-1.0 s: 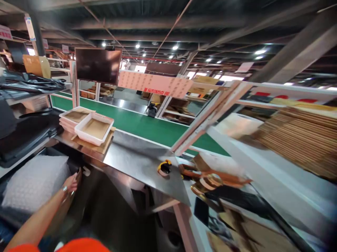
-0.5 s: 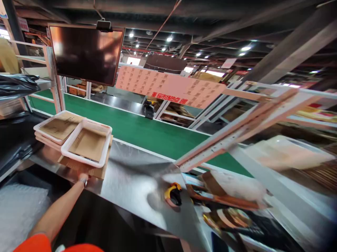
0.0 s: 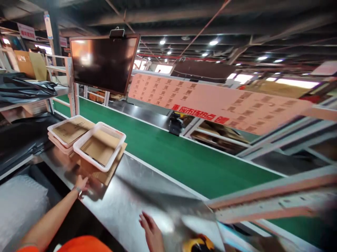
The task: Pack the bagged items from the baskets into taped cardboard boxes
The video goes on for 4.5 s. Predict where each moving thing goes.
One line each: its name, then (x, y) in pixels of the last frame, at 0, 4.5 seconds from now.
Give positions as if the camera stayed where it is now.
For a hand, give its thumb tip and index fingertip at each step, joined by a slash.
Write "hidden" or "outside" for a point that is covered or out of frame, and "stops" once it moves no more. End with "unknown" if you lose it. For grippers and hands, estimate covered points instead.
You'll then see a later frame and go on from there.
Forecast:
small cardboard box: (100, 148) (140, 215)
left hand: (88, 176)/(88, 178) (139, 195)/(135, 191)
right hand: (142, 211)/(139, 212) (161, 210)/(161, 210)

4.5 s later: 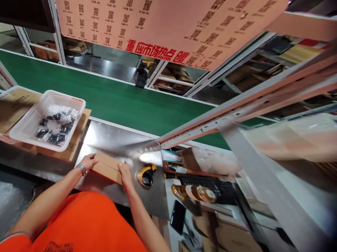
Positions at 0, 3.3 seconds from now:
left hand: (101, 159)/(99, 155) (97, 148)/(96, 153)

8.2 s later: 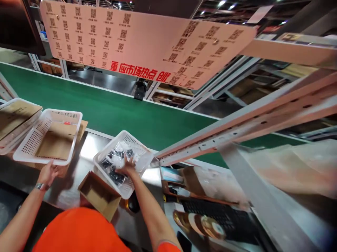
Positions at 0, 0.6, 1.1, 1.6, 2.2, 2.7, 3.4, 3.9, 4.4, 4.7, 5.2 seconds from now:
small cardboard box: (100, 195) (100, 195) (107, 192) (104, 193) (107, 200) (108, 196) (107, 194) (103, 191) (102, 191) (101, 189) (101, 192)
handful of bagged black parts: (113, 168) (113, 167) (106, 177) (96, 190) (101, 192) (101, 192) (101, 192) hidden hidden hidden hidden
handful of bagged white and black parts: hidden hidden hidden (117, 158) (117, 158) (116, 162) (118, 179) (94, 190) (92, 190) (96, 183) (95, 187)
left hand: (54, 161)/(57, 161) (68, 178)/(64, 172) (92, 173)/(96, 169) (91, 174)/(96, 170) (93, 175)/(99, 172) (94, 175)/(100, 171) (93, 173)/(98, 170) (92, 173)/(97, 169) (92, 174)/(96, 170) (92, 173)/(96, 170) (79, 197)/(84, 187)
right hand: (117, 172)/(125, 155) (119, 173)/(117, 165) unknown

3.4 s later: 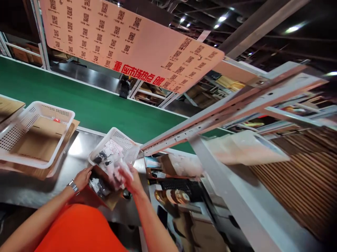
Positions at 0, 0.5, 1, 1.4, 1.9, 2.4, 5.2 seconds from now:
small cardboard box: (105, 189) (101, 187) (100, 187) (99, 186) (97, 188) (97, 188) (105, 191)
handful of bagged white and black parts: (119, 174) (95, 188) (94, 188) (96, 181) (93, 185) (96, 186) (103, 191)
left hand: (91, 172)/(95, 167) (90, 172)/(93, 167) (90, 172)/(93, 168) (90, 171)/(93, 168) (76, 198)/(80, 186) (76, 187)/(74, 185) (87, 180)/(92, 171)
right hand: (118, 170)/(118, 166) (101, 196)/(99, 176) (99, 188)/(94, 192) (98, 189)/(97, 187) (101, 189)/(91, 179) (105, 190)/(96, 178) (101, 171)/(96, 159)

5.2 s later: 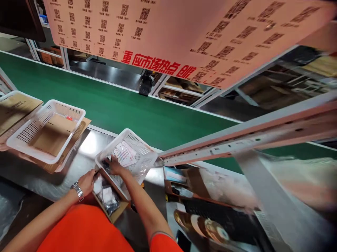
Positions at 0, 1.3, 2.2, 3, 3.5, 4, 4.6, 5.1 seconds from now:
small cardboard box: (109, 196) (110, 196) (110, 195) (103, 189) (107, 193) (105, 199) (102, 196) (100, 196)
small bunch of bagged black parts: (107, 164) (109, 162) (120, 152) (104, 186) (111, 199) (106, 197) stops
pink printed paper slip: (125, 153) (125, 153) (125, 153) (125, 153) (125, 153) (124, 154) (144, 163) (106, 194)
left hand: (91, 181)/(97, 173) (91, 181)/(98, 173) (92, 182)/(99, 173) (91, 181)/(98, 171) (106, 205)/(110, 190) (99, 208)/(101, 183) (95, 204)/(98, 183) (93, 199)/(91, 194)
right hand: (109, 174)/(104, 160) (110, 167)/(108, 156) (121, 153)/(120, 152) (109, 199)/(104, 180) (118, 198)/(113, 190) (128, 158)/(133, 149) (148, 169)/(147, 165) (117, 210)/(108, 196)

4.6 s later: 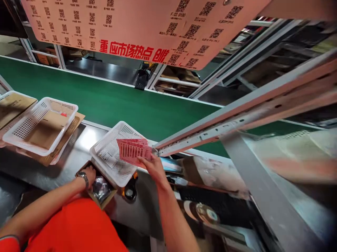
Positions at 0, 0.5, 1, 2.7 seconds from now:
pink printed paper slip: (134, 151) (97, 180) (98, 173) (89, 180)
left hand: (90, 192)/(93, 174) (87, 187)/(86, 183) (81, 191)/(81, 187) (85, 184)/(89, 169)
right hand: (137, 156)/(137, 153) (106, 195)/(98, 182) (102, 184)/(100, 177) (94, 181)/(98, 180)

